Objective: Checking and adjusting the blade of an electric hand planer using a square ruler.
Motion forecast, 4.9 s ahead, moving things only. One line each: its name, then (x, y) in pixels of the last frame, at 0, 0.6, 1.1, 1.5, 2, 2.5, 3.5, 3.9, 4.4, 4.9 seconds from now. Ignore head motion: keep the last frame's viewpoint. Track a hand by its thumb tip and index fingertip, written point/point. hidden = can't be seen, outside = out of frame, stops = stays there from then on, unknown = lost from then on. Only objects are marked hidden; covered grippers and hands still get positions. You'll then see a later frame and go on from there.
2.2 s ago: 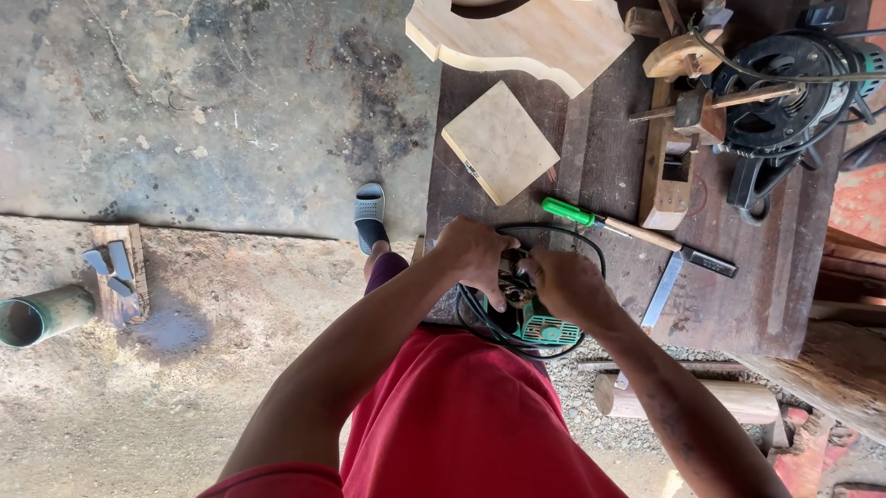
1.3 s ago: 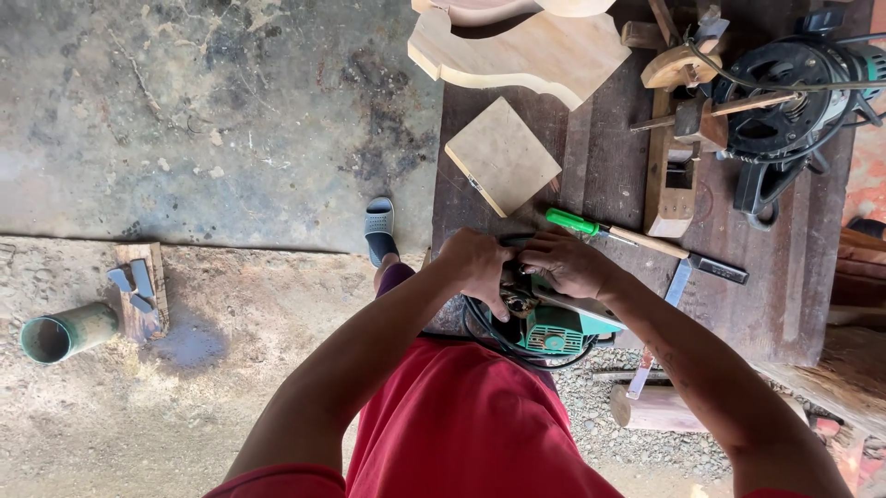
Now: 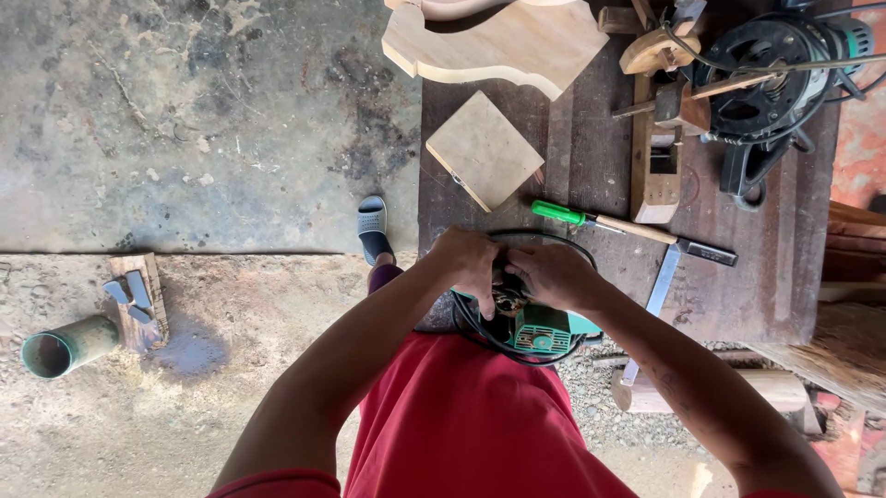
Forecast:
left hand: (480, 317)/(487, 265) (480, 321)/(489, 264) (481, 321)/(481, 263) (489, 324)/(474, 270) (491, 324)/(482, 264) (490, 324)/(483, 263) (492, 325)/(480, 264) (483, 321)/(497, 250) (490, 320)/(493, 256) (495, 324)/(502, 253)
right hand: (515, 278)/(512, 266) (506, 275)/(501, 259) (511, 264)/(512, 254) (510, 270)/(513, 263) (513, 267)/(510, 256) (508, 269)/(507, 258) (508, 275)/(507, 261) (496, 274)/(505, 250) (500, 276)/(495, 262) (506, 272)/(514, 259)

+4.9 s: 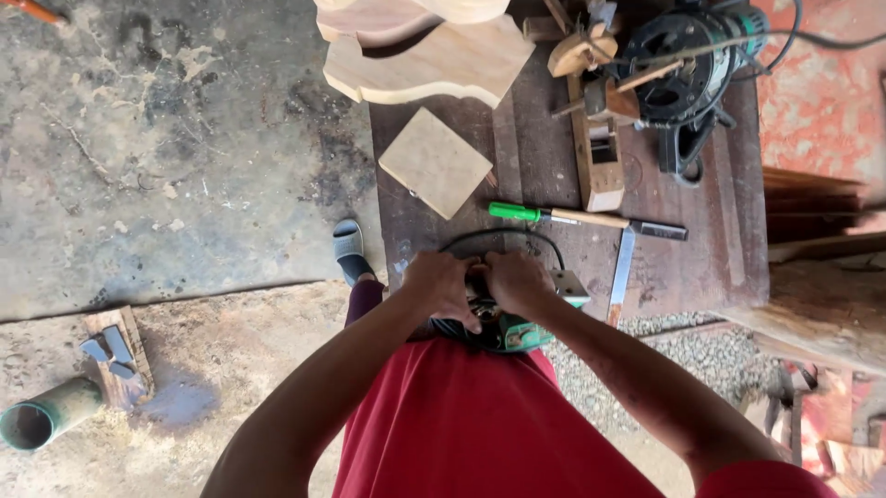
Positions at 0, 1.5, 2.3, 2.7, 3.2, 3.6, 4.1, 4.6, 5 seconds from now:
left hand: (471, 330)/(470, 262) (463, 336)/(460, 270) (463, 337)/(464, 264) (464, 337)/(457, 272) (468, 337)/(445, 281) (468, 339)/(461, 269) stops
right hand: (477, 280)/(484, 267) (474, 272)/(472, 257) (477, 294)/(472, 286) (479, 299)/(480, 288) (477, 295)/(478, 286) stops

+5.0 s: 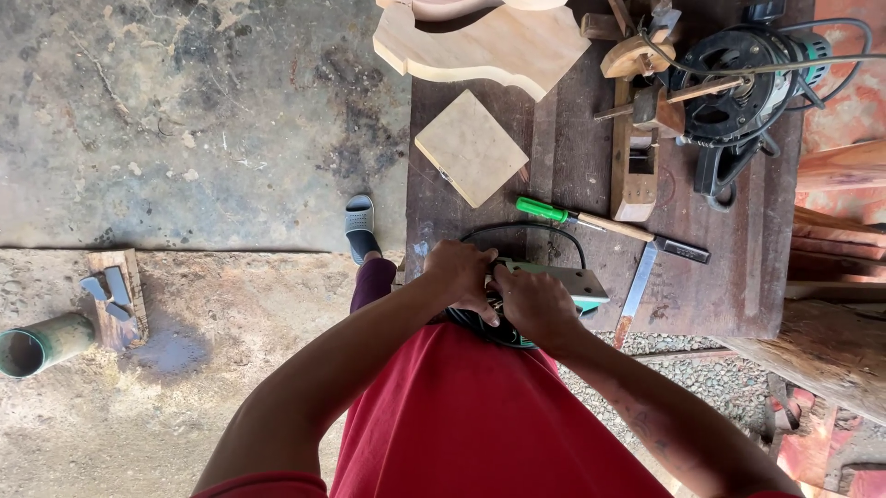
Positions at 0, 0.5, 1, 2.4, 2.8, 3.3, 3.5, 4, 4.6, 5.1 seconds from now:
left hand: (491, 331)/(489, 257) (488, 330)/(490, 251) (484, 330)/(494, 254) (486, 326)/(476, 263) (484, 324)/(485, 262) (483, 325)/(480, 263) (481, 325)/(490, 256) (479, 326)/(491, 254) (480, 328)/(475, 262) (478, 324)/(470, 269)
right hand: (496, 287)/(503, 282) (507, 279)/(512, 267) (505, 287)/(503, 276) (499, 287)/(509, 279) (503, 285)/(502, 278) (498, 291)/(507, 284) (498, 293)/(508, 286) (499, 293)/(509, 285) (500, 279)/(497, 270) (500, 281)/(492, 267)

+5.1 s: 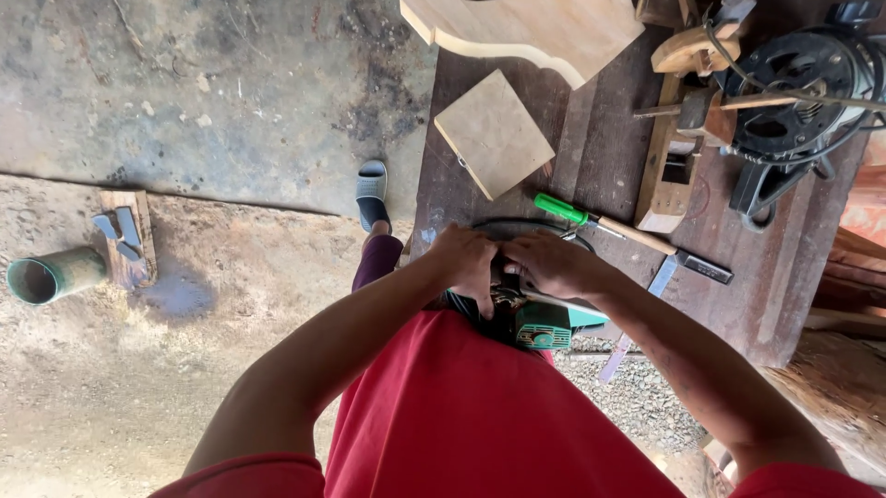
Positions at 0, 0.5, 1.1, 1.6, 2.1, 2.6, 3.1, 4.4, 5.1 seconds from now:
left hand: (484, 321)/(483, 260) (483, 322)/(494, 251) (485, 322)/(498, 251) (489, 323)/(495, 248) (489, 326)/(496, 247) (489, 324)/(500, 244) (487, 321)/(491, 256) (489, 324)/(475, 270) (488, 321)/(493, 250)
right hand: (512, 278)/(506, 261) (509, 279)/(507, 268) (506, 278)/(507, 264) (511, 264)/(518, 255) (509, 269)/(508, 260) (509, 272)/(503, 258) (506, 269)/(509, 260) (514, 279)/(504, 257) (516, 255)/(515, 241)

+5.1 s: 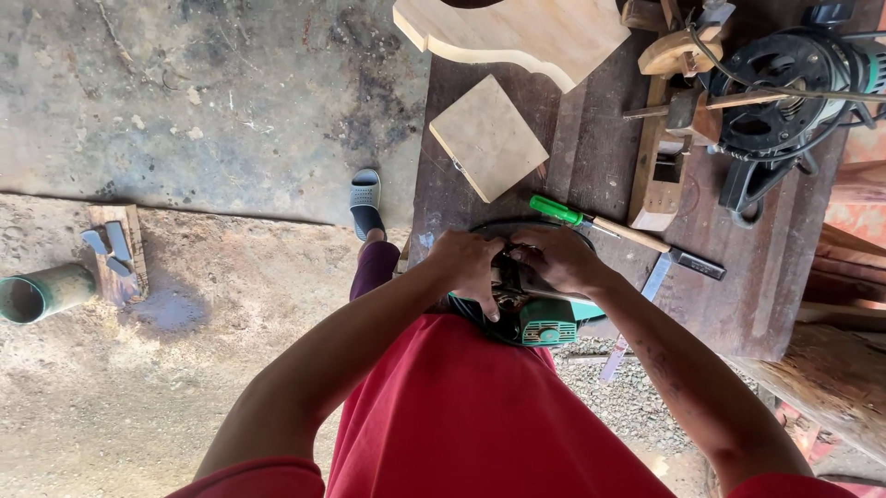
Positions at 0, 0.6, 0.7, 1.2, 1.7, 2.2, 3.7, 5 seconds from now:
left hand: (489, 322)/(492, 251) (487, 324)/(495, 255) (487, 324)/(492, 259) (489, 322)/(488, 262) (488, 319)/(492, 259) (488, 320)/(493, 256) (481, 312)/(526, 249) (486, 308)/(523, 245)
right hand: (515, 256)/(514, 243) (513, 256)/(515, 252) (512, 257)/(515, 254) (508, 258)/(515, 254) (509, 264)/(516, 255) (510, 257)/(517, 250) (570, 264)/(567, 259) (544, 262)/(538, 253)

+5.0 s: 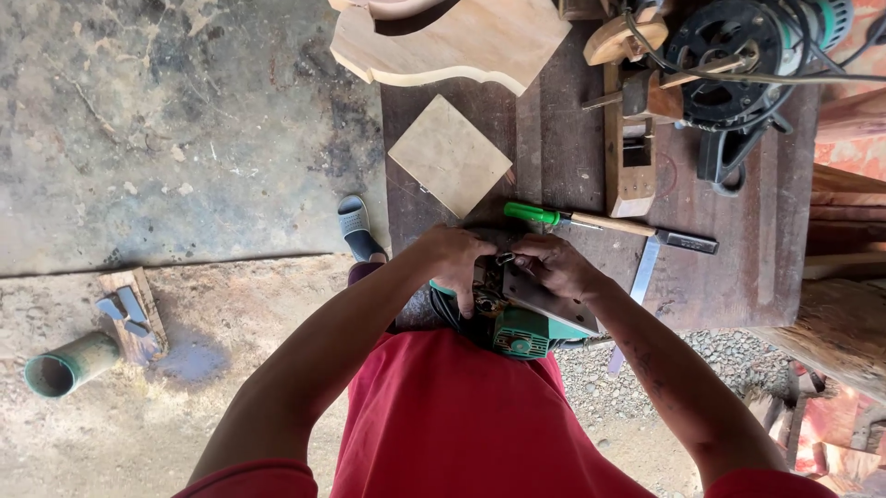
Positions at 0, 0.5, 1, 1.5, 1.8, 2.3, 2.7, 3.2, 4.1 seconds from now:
left hand: (462, 320)/(492, 251) (462, 321)/(490, 253) (463, 312)/(483, 260) (465, 314)/(479, 258) (460, 314)/(486, 257) (462, 314)/(481, 258) (461, 313)/(478, 261) (457, 312)/(465, 265) (454, 314)/(457, 269)
right hand: (518, 263)/(511, 255) (526, 265)/(508, 253) (503, 260)/(517, 263) (497, 259)/(500, 261) (506, 253)/(511, 255) (501, 256)/(506, 253) (495, 262)/(507, 259) (489, 260)/(502, 260) (487, 262)/(499, 264)

